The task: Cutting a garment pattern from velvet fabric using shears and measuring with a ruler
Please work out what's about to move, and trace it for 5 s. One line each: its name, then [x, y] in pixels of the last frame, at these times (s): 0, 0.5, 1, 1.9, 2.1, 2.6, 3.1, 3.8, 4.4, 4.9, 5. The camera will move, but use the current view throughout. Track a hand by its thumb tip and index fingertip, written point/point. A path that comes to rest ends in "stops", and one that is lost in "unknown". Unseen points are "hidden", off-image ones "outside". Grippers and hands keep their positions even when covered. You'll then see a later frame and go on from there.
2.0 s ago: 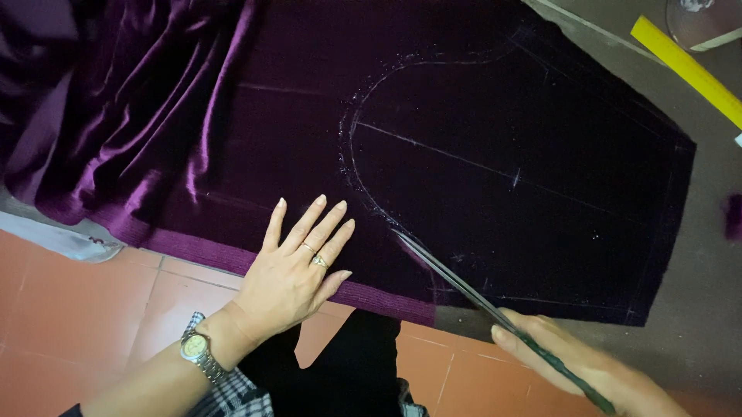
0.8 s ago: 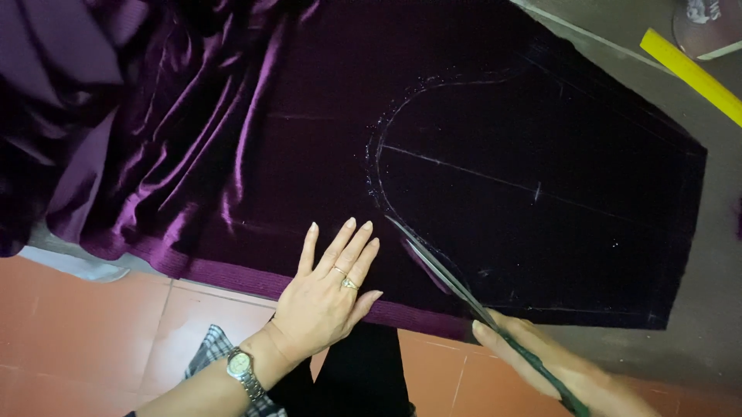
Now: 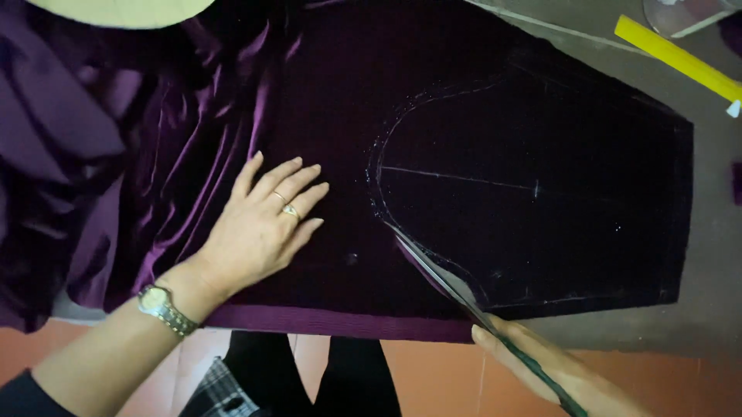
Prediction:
green-handled tailor's shears: [485, 322] [455, 326] [435, 328] [401, 301] [396, 301] [389, 310] [379, 283] [365, 271] [434, 353] [719, 313] [724, 314]
purple velvet fabric: [351, 168] [351, 168] [351, 168] [351, 164] [352, 165] [347, 157] [347, 158] [343, 156] [352, 151] [374, 157] [370, 163]
left hand: [320, 222]/[327, 186] [301, 208]/[313, 176] [298, 207]/[311, 173] [311, 155]/[328, 144] [307, 150]/[328, 141] [306, 142]/[327, 135] [283, 198]/[315, 202] [279, 200]/[311, 203] [318, 218]/[334, 211] [470, 330]/[485, 291] [451, 333]/[469, 309]
right hand: [468, 331]/[454, 343] [493, 360]/[455, 326] [416, 327]/[424, 357] [375, 305]/[382, 343] [365, 290]/[369, 330] [371, 304]/[370, 339] [355, 272]/[348, 304] [334, 250]/[327, 279] [430, 382]/[431, 409] [674, 311]/[678, 333] [686, 310]/[682, 325]

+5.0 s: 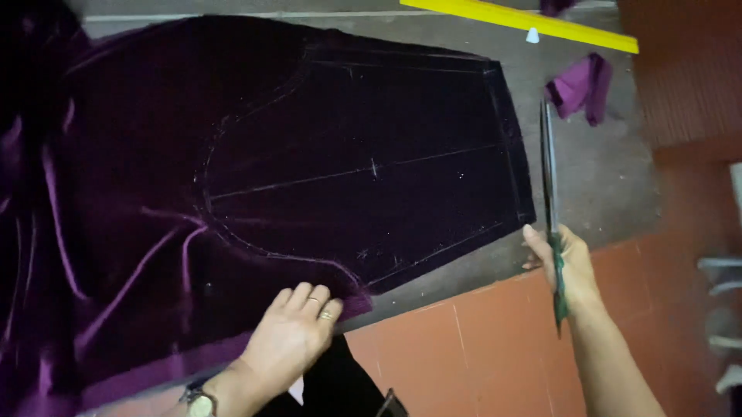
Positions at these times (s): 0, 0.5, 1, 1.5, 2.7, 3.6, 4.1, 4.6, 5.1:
green-handled tailor's shears: [553, 222] [551, 210] [531, 202] [528, 188] [258, 353] [158, 298] [165, 299] [164, 301] [153, 269]
purple velvet fabric: [185, 206] [186, 217] [174, 221] [176, 213] [157, 208] [175, 195] [173, 194] [176, 193] [181, 193]
left hand: [331, 331]/[337, 303] [373, 318]/[384, 284] [379, 321]/[383, 287] [308, 253]/[257, 207] [64, 320]/[88, 280] [66, 317]/[101, 284] [69, 318]/[101, 283] [68, 316]/[102, 286] [66, 319]/[106, 288]
right hand: [525, 230]/[531, 242] [524, 219]/[527, 221] [510, 216]/[511, 217] [508, 205]/[509, 210] [271, 360]/[247, 401] [117, 295]/[105, 337] [128, 302]/[119, 345] [149, 299]/[140, 345] [132, 275]/[125, 323]

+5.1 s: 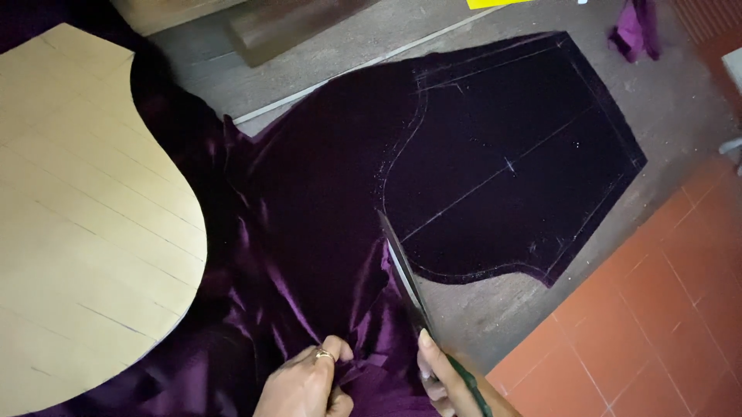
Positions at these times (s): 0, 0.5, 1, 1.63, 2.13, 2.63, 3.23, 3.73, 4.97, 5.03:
green-handled tailor's shears: [422, 322] [420, 324] [407, 311] [398, 303] [494, 236] [585, 173] [637, 56] outside outside outside
purple velvet fabric: [365, 249] [364, 249] [360, 248] [359, 247] [367, 243] [357, 255] [364, 260] [379, 241] stops
left hand: [331, 397]/[342, 358] [333, 398]/[342, 359] [332, 399]/[343, 360] [335, 394]/[343, 360] [377, 384]/[349, 358] [346, 364]/[351, 365] [404, 360]/[386, 327] [524, 125]/[498, 104] [495, 62]/[463, 50] [495, 63]/[462, 50]
right hand: [412, 334]/[427, 378] [406, 344]/[427, 377] [401, 317]/[402, 363] [395, 314]/[389, 368] unknown

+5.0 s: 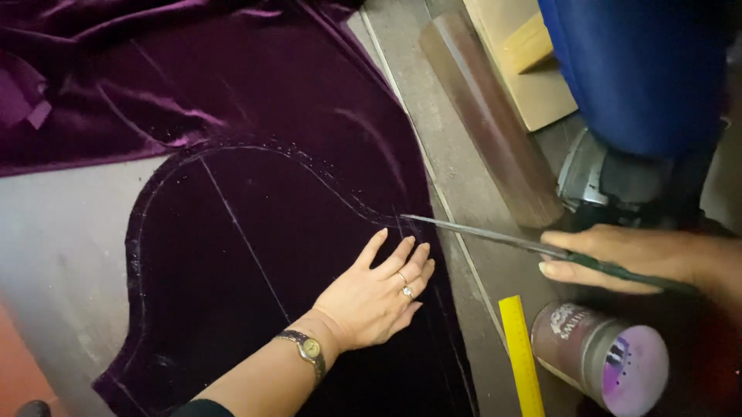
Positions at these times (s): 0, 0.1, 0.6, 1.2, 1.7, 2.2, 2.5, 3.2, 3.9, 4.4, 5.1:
green-handled tailor's shears: [547, 249] [548, 243] [548, 230] [557, 234] [558, 237] [557, 234] [556, 236] [554, 240] [544, 250] [544, 248] [523, 253]
right hand: [541, 269]/[541, 240] [542, 265]/[559, 258] [555, 257]/[588, 246] [555, 260]/[584, 258] [555, 263]/[584, 262] [553, 263]/[584, 259] [549, 261]/[573, 261] [545, 264]/[554, 247] [533, 272]/[558, 277] [534, 267]/[565, 273] [515, 273]/[537, 287]

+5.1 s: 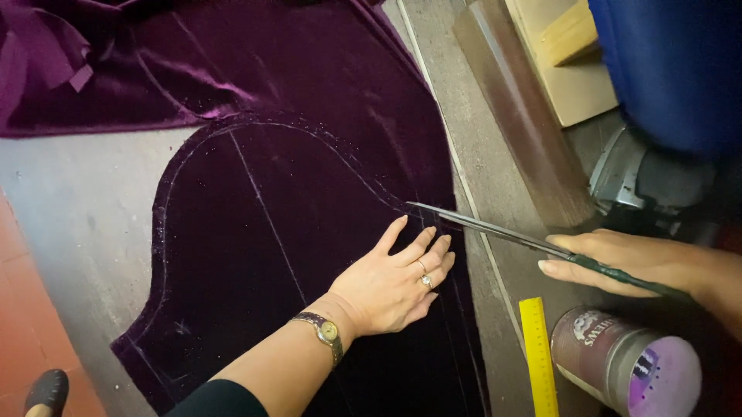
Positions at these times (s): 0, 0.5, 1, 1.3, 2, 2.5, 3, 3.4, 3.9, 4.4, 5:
green-handled tailor's shears: [550, 249] [548, 251] [550, 262] [536, 258] [526, 261] [532, 262] [525, 264] [523, 268] [532, 282] [525, 291] [493, 288]
left hand: [436, 300]/[454, 257] [435, 299]/[454, 256] [433, 299]/[454, 255] [438, 305]/[455, 258] [361, 260]/[368, 203] [360, 260]/[368, 205] stops
right hand: [540, 269]/[562, 286] [536, 267]/[572, 277] [543, 278]/[555, 262] [523, 280]/[548, 270] [520, 277]/[527, 251] [522, 277]/[537, 255] [509, 280]/[538, 292] [507, 284]/[553, 295] [515, 298]/[537, 288] [508, 305]/[522, 289] [475, 304]/[486, 312]

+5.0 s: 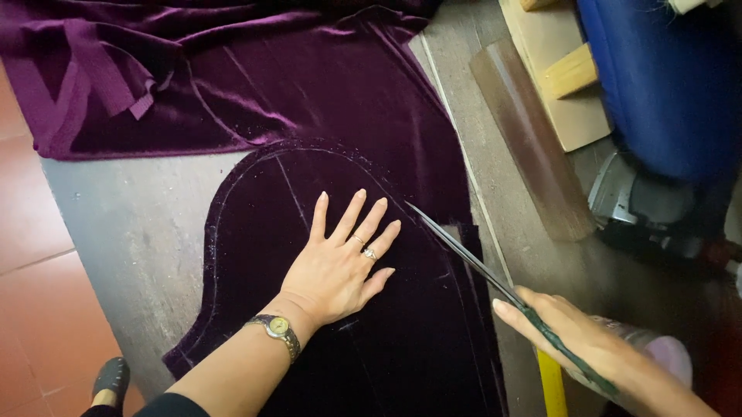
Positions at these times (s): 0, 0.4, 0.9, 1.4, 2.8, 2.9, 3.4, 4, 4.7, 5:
green-handled tailor's shears: [514, 298] [509, 302] [488, 283] [488, 280] [470, 234] [471, 231] [466, 206] [471, 197] [461, 179] [458, 175]
left hand: [393, 273]/[400, 224] [393, 273]/[400, 224] [393, 275]/[391, 222] [394, 274]/[390, 220] stops
right hand: [500, 312]/[507, 320] [487, 309]/[524, 327] [470, 292]/[491, 317] [477, 291]/[479, 308] [453, 244]/[489, 260] [456, 242]/[486, 261] [448, 217]/[452, 241] [454, 212]/[493, 208] [448, 197]/[486, 193] [445, 194]/[485, 194]

